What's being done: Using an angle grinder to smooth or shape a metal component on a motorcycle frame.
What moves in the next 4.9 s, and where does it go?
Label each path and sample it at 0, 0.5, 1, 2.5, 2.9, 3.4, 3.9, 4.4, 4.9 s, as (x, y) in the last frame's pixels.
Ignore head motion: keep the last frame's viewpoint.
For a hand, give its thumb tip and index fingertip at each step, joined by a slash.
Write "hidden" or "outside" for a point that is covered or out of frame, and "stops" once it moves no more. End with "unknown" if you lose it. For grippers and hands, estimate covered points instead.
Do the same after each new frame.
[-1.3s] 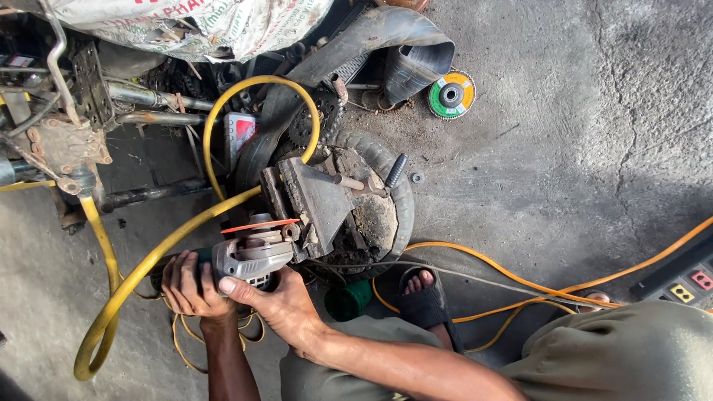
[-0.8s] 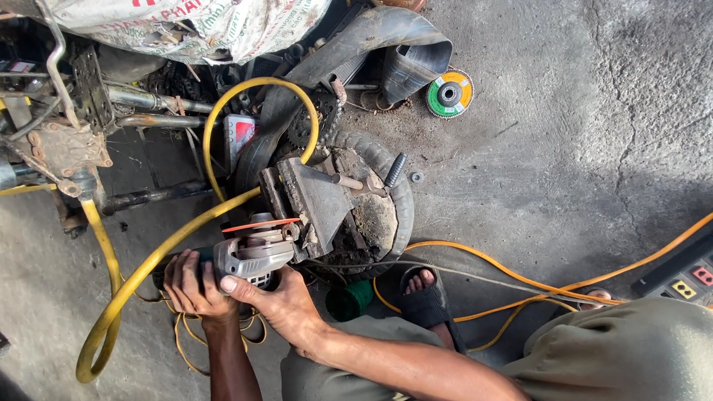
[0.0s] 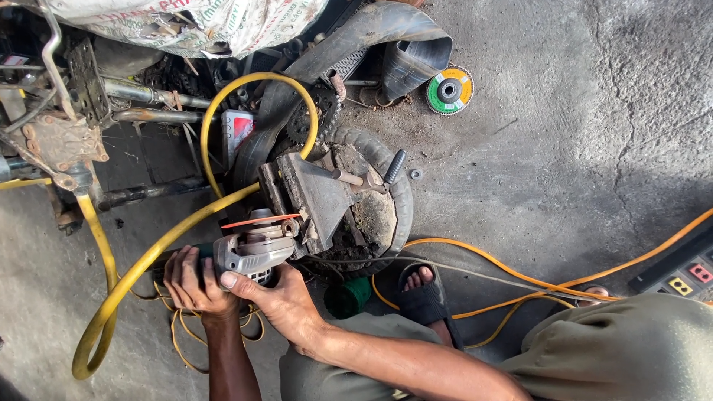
teal angle grinder with orange disc: (232, 252) (234, 252) (238, 250) (559, 181) (648, 83) (620, 48) (624, 51) (567, 104) (567, 104)
round green plastic container: (348, 296) (348, 296) (348, 296) (348, 296) (348, 296) (348, 296) (343, 285) (293, 308) (291, 324)
left hand: (219, 273)/(206, 261) (220, 270)/(210, 259) (224, 267)/(212, 258) (619, 229)/(567, 148) (416, 342)/(442, 221) (310, 313)/(316, 307) (370, 289)/(329, 275) (312, 299)/(277, 302) (387, 217)/(402, 216)
right hand: (227, 277)/(227, 267) (231, 275)/(231, 265) (233, 274)/(233, 264) (493, 282)/(498, 240) (579, 170)/(630, 157) (583, 104)/(623, 91) (587, 111)/(651, 100) (431, 136)/(438, 122) (380, 160)/(391, 159)

